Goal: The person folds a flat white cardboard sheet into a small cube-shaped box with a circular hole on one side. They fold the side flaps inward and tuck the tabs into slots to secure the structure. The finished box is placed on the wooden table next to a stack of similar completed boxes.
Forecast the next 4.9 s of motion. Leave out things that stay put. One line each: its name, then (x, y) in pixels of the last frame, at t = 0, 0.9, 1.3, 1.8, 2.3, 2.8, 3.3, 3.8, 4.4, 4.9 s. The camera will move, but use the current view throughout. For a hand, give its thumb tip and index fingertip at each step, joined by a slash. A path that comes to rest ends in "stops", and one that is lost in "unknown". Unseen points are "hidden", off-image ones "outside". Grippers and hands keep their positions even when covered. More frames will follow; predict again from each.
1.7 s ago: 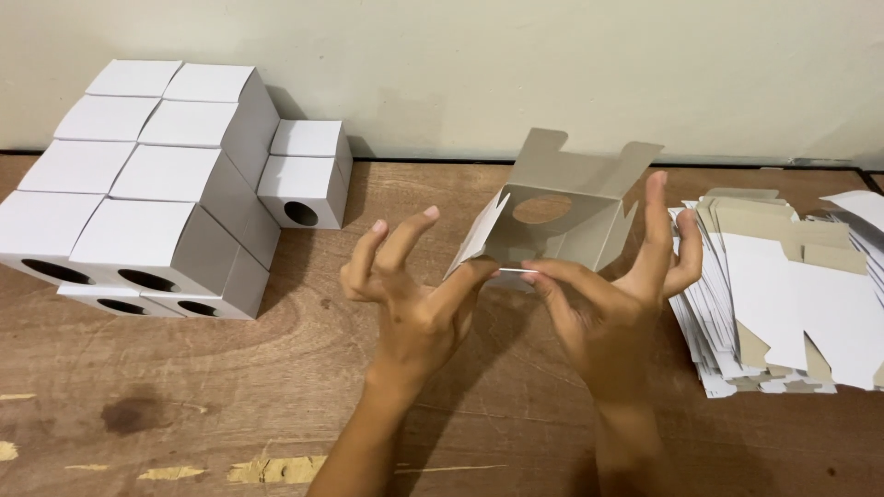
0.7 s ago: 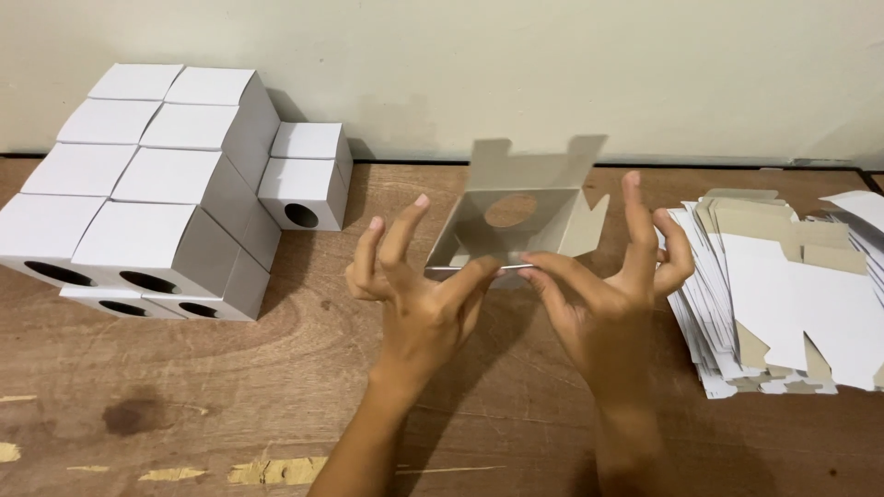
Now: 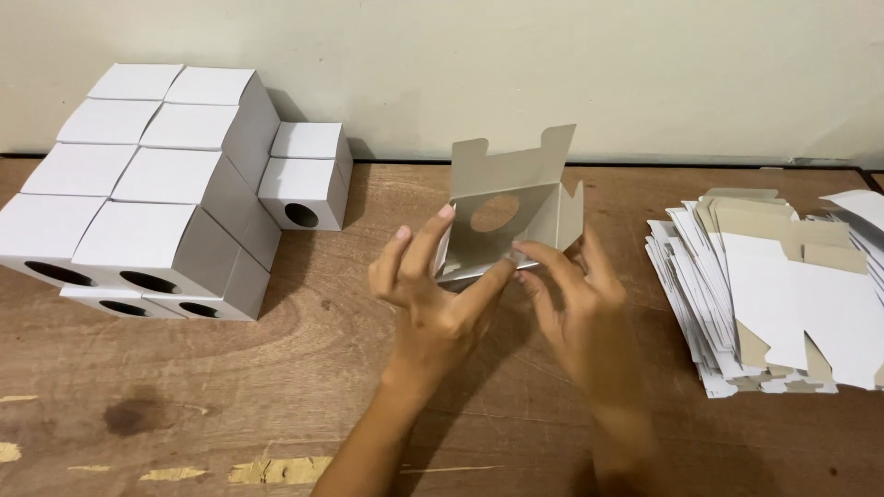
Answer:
white cardboard box with round hole: (508, 221) (499, 223) (492, 233) (518, 232) (541, 238) (541, 250) (506, 226) (490, 225) (496, 223) (503, 225)
left hand: (511, 261)/(514, 254) (512, 262)/(525, 249) (522, 278)/(481, 232) (513, 300)/(509, 269) (512, 298)/(509, 262) (522, 322)/(500, 315) (521, 288)/(494, 292) (519, 280)/(472, 301) (513, 285)/(507, 268) (516, 277)/(512, 271)
right hand: (521, 278)/(519, 245) (530, 276)/(543, 250) (515, 287)/(542, 280) (576, 255)/(556, 266) (612, 243)/(591, 256) (622, 292)/(592, 250) (543, 266)/(536, 227) (542, 294)/(525, 232) (526, 295)/(522, 243) (529, 283)/(534, 273)

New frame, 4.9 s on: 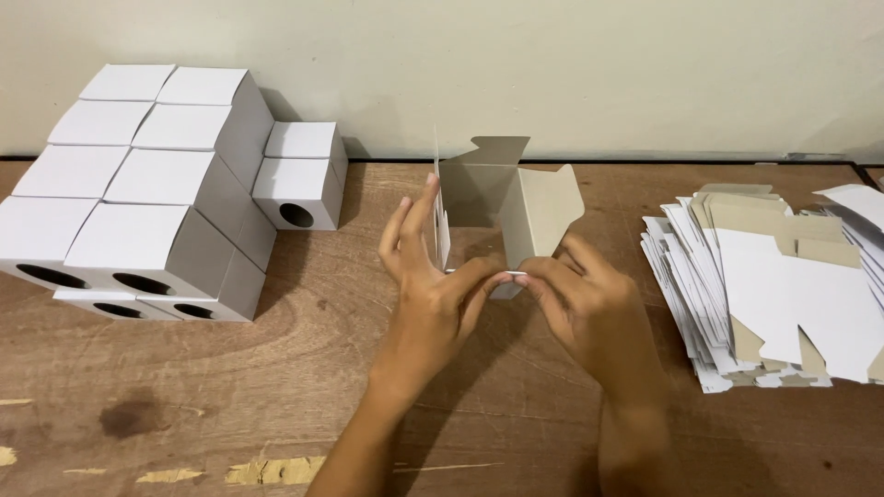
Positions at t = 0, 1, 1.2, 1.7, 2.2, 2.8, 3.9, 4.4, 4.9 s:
white cardboard box with round hole: (495, 224) (491, 227) (505, 214) (512, 212) (519, 209) (509, 207) stops
left hand: (508, 274)/(504, 269) (500, 272)/(484, 288) (472, 266)/(484, 258) (479, 256)/(482, 243) (480, 254)/(489, 248) (483, 265)/(484, 259) (498, 268)/(496, 249) (495, 269)/(491, 267) (503, 277)/(507, 272)
right hand: (521, 281)/(527, 270) (516, 286)/(521, 274) (525, 276)/(533, 273) (526, 267)/(526, 257) (526, 274)/(518, 262) (504, 282)/(511, 252) (532, 283)/(527, 264) (525, 286)/(517, 261) (529, 308)/(526, 271)

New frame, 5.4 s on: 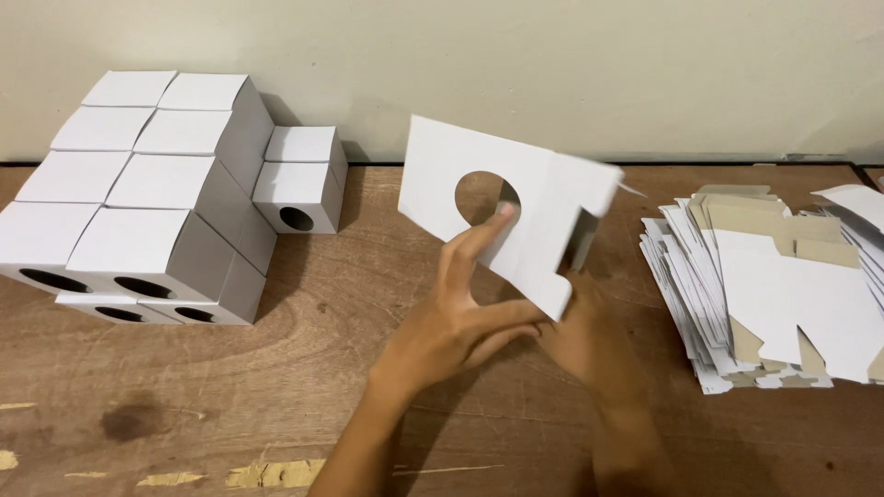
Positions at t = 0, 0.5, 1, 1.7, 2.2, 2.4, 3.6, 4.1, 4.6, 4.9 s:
white cardboard box with round hole: (508, 211) (525, 212) (488, 216) (479, 213) (503, 225) (510, 234) (452, 238) (465, 241) (474, 241) (461, 236)
left hand: (536, 330)/(544, 315) (516, 300)/(507, 243) (473, 270)/(493, 214) (489, 269)/(501, 258) (514, 296)/(510, 285) (497, 292)/(512, 281) (460, 263)/(385, 201) (474, 296)/(409, 205) (484, 293)/(435, 208) (470, 275)/(416, 202)
right hand: (517, 313)/(531, 274) (523, 284)/(545, 243) (509, 279)/(520, 257) (503, 296)/(529, 224) (528, 265)/(582, 183) (532, 271)/(585, 185) (531, 258)/(517, 259) (541, 271)/(560, 225) (538, 280)/(542, 266) (526, 282)/(521, 273)

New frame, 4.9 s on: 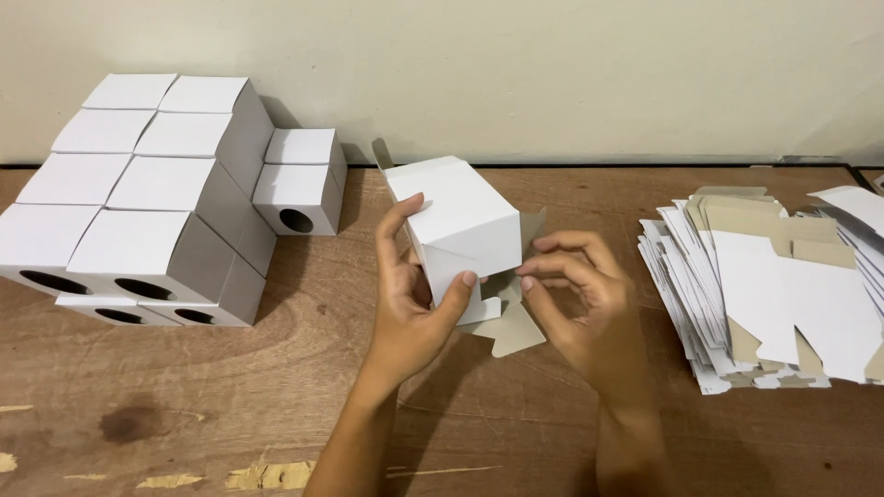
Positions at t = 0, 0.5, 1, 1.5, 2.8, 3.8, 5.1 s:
white cardboard box with round hole: (460, 237) (478, 258) (494, 255) (497, 259) (492, 252) (494, 252) (498, 246)
left hand: (469, 276)/(416, 203) (487, 286)/(444, 209) (502, 293)/(461, 216) (489, 286)/(461, 217) (497, 292)/(460, 216) (495, 294)/(463, 218) (490, 261)/(463, 191)
right hand: (525, 283)/(520, 274) (511, 284)/(531, 278) (513, 287)/(542, 300) (512, 287)/(540, 300) (514, 278)/(547, 292) (520, 279)/(551, 294) (541, 258)/(537, 280)

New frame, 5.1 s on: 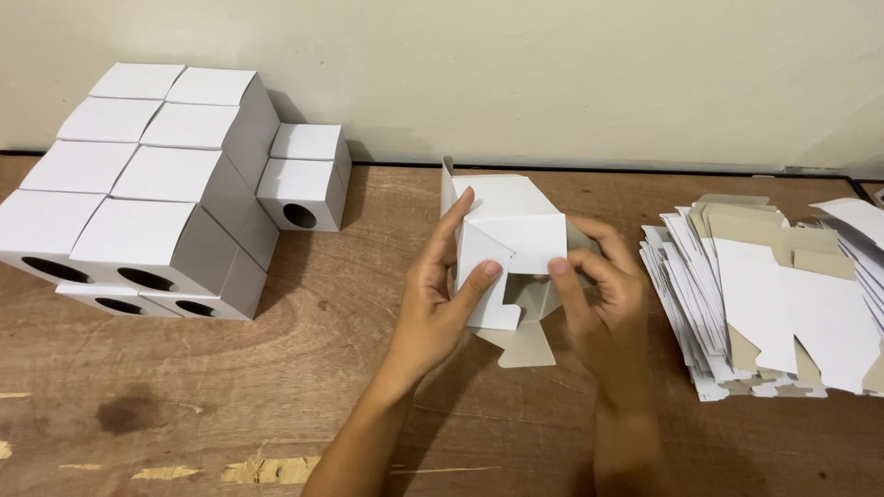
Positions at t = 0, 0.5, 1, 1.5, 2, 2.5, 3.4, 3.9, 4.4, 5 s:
white cardboard box with round hole: (506, 246) (495, 245) (476, 227) (483, 222) (476, 217) (500, 225) (508, 222) (511, 226) (505, 227) (503, 228)
left hand: (497, 261)/(472, 190) (494, 266)/(456, 191) (478, 259)/(430, 194) (473, 261)/(416, 180) (472, 259)/(409, 187) (494, 272)/(435, 193) (503, 276)/(444, 189) (511, 285)/(451, 193) (507, 280)/(449, 186) (504, 278)/(447, 185)
right hand: (549, 259)/(543, 281) (532, 262)/(533, 283) (527, 275)/(543, 279) (557, 268)/(552, 267) (532, 301)/(527, 276) (540, 278)/(552, 284) (524, 278)/(556, 289) (531, 279)/(563, 297) stops

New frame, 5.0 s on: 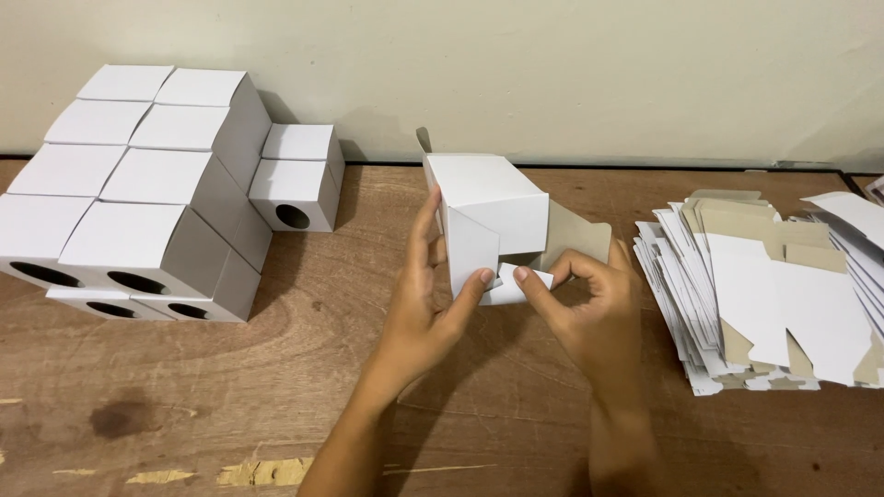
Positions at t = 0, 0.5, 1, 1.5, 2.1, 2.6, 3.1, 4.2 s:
white cardboard box with round hole: (492, 226) (481, 224) (480, 229) (482, 228) (479, 234) (474, 226) (475, 222) (480, 230)
right hand: (517, 275)/(550, 296) (529, 278)/(532, 283) (518, 276)/(519, 271) (515, 267)/(538, 250) (500, 290)/(518, 224) (494, 293)/(510, 222) (493, 287)/(501, 235) (503, 289)/(504, 248)

